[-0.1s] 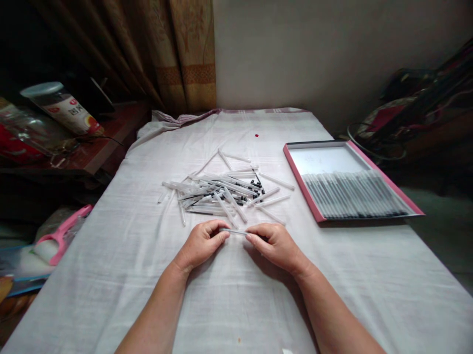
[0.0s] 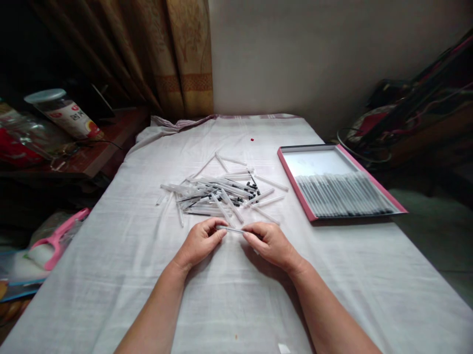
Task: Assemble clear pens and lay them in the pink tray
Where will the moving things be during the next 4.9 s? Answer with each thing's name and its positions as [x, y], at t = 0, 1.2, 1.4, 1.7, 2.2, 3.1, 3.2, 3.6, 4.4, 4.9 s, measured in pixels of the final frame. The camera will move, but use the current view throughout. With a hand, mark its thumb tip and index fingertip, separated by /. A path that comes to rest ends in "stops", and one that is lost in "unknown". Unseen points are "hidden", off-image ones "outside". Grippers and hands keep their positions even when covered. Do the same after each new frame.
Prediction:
clear pen with black refill: [235, 230] [376, 191] [376, 191] [387, 195] stops
clear pen barrel: [269, 202] [269, 202] [269, 202] [269, 202] [265, 205] [275, 214] [275, 214] [282, 213] [292, 208] [292, 213]
thin black ink refill: hidden hidden hidden hidden hidden hidden hidden hidden [216, 205] [227, 221]
left hand: [227, 232]/[228, 224] [225, 228]/[226, 220] [225, 228]/[226, 221] [224, 228]/[228, 222] [224, 228]/[228, 222] [191, 201]/[193, 197] [192, 201]/[193, 198] [186, 196]/[186, 197] [214, 220]/[221, 212] [224, 224]/[224, 221]
right hand: [245, 235]/[239, 238] [371, 191]/[370, 191] [371, 188]/[370, 187] [318, 186]/[312, 183] [269, 206]/[266, 201] [270, 222]/[270, 223] [270, 222]/[270, 223] [274, 221]/[272, 220] [277, 215]/[276, 215] [280, 215]/[281, 212]

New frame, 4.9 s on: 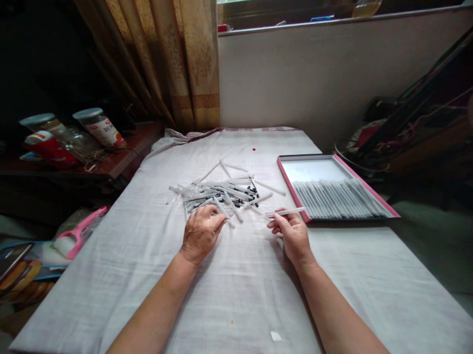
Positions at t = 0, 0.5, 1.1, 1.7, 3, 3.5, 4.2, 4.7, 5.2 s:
clear pen barrel: [285, 211] [283, 213] [277, 215] [287, 212] [266, 217] [251, 218] [217, 206] [222, 219] [225, 221]
thin black ink refill: [228, 218] [250, 218] [254, 217] [246, 232] [243, 218] hidden hidden hidden hidden
left hand: [225, 221]/[225, 219] [243, 222]/[243, 219] [243, 220]/[253, 202] [238, 241]/[235, 239] [246, 220]/[243, 214] [237, 219]/[239, 215] [220, 209]/[220, 207] [224, 222]/[227, 217] [229, 225]/[231, 219]
right hand: [274, 213]/[277, 212] [271, 215]/[274, 213] [270, 213]/[272, 214] [276, 211]/[279, 212] [263, 218]/[262, 218] [264, 217]/[265, 217] [252, 228]/[249, 229] [259, 203]/[258, 204] [256, 208]/[255, 205]

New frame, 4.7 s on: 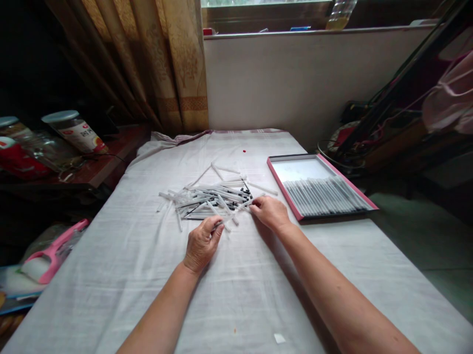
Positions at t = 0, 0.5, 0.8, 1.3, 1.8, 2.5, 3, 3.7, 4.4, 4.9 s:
clear pen barrel: [218, 224] [221, 226] [225, 228] [233, 228] [236, 230] [234, 229] [235, 230] [236, 231] [236, 228] [234, 233]
small black pen end plug: [251, 204] [252, 209] [250, 217] [245, 225] [247, 230] [245, 228] [245, 228] [245, 230] [248, 225] hidden
left hand: [220, 227]/[223, 221] [224, 229]/[227, 224] [228, 232]/[229, 226] [229, 233]/[230, 228] [231, 235]/[235, 230] [230, 234]/[233, 230] [230, 234]/[234, 230] [231, 235]/[233, 230] [227, 231]/[224, 234] [230, 236]/[229, 235]
right hand: [253, 205]/[252, 206] [251, 210]/[250, 208] [249, 219]/[249, 217] [244, 225]/[242, 223] [248, 227]/[249, 240] [247, 229]/[243, 226] [247, 230]/[245, 230] [246, 227]/[247, 239] [250, 221]/[250, 231] [244, 232]/[242, 232]

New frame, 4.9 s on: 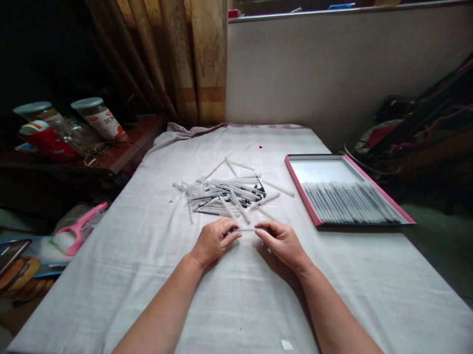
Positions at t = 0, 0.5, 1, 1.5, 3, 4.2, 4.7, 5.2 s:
clear pen barrel: [245, 230] [245, 227] [260, 220] [264, 219] [262, 222] [261, 222] stops
clear pen cap: hidden hidden hidden hidden hidden hidden [214, 199] [225, 206]
left hand: [241, 233]/[240, 232] [233, 227]/[236, 223] [241, 212]/[246, 209] [237, 210]/[237, 209] [236, 216]/[229, 214] [213, 202]/[212, 199] [217, 201]/[214, 198] [228, 210]/[227, 204]
right hand: [257, 231]/[254, 230] [257, 234]/[253, 232] [270, 226]/[265, 225] [271, 224]/[265, 224] [268, 227]/[262, 224] [267, 229]/[261, 225] stops

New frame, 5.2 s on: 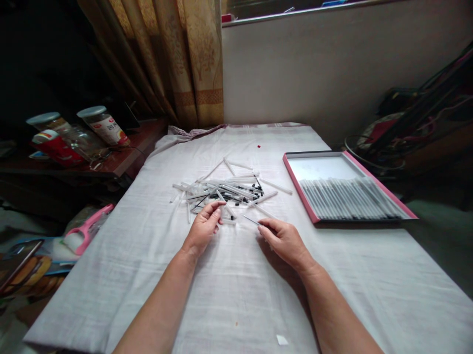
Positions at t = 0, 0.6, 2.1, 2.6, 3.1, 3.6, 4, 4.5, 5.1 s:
clear pen barrel: [255, 221] [253, 220] [248, 236] [246, 237] [241, 226] [245, 230] stops
clear pen cap: [221, 205] [224, 213] [235, 236] [236, 237] [227, 222] [234, 226] stops
left hand: [223, 209]/[223, 203] [229, 214]/[227, 211] [240, 240]/[245, 241] [240, 242]/[243, 246] [231, 227]/[233, 219] [192, 209]/[194, 207] [209, 212]/[212, 209] [215, 210]/[216, 206] [217, 208]/[216, 205]
right hand: [260, 227]/[254, 225] [259, 227]/[254, 225] [257, 239]/[251, 242] [253, 240]/[249, 244] [254, 233]/[250, 236] stops

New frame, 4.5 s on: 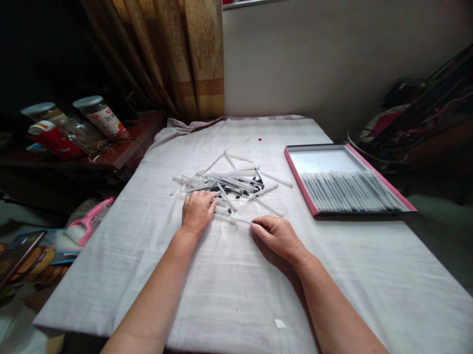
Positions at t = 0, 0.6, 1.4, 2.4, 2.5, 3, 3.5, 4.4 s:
clear pen barrel: [245, 221] [247, 222] [307, 186] [374, 187] [373, 185] [379, 190] stops
clear pen cap: [234, 218] [237, 219] [300, 175] hidden hidden hidden hidden hidden
clear pen barrel: [263, 191] [263, 191] [263, 191] [263, 191] [263, 191] [263, 191] [248, 195] [224, 203]
thin black ink refill: hidden hidden hidden hidden hidden hidden [255, 185] [245, 193]
right hand: [253, 226]/[249, 228] [255, 225]/[249, 227] [313, 196]/[314, 192] [368, 191]/[365, 188] [366, 190]/[364, 187] [276, 193]/[269, 189] [266, 193]/[263, 190] [252, 199]/[251, 198]

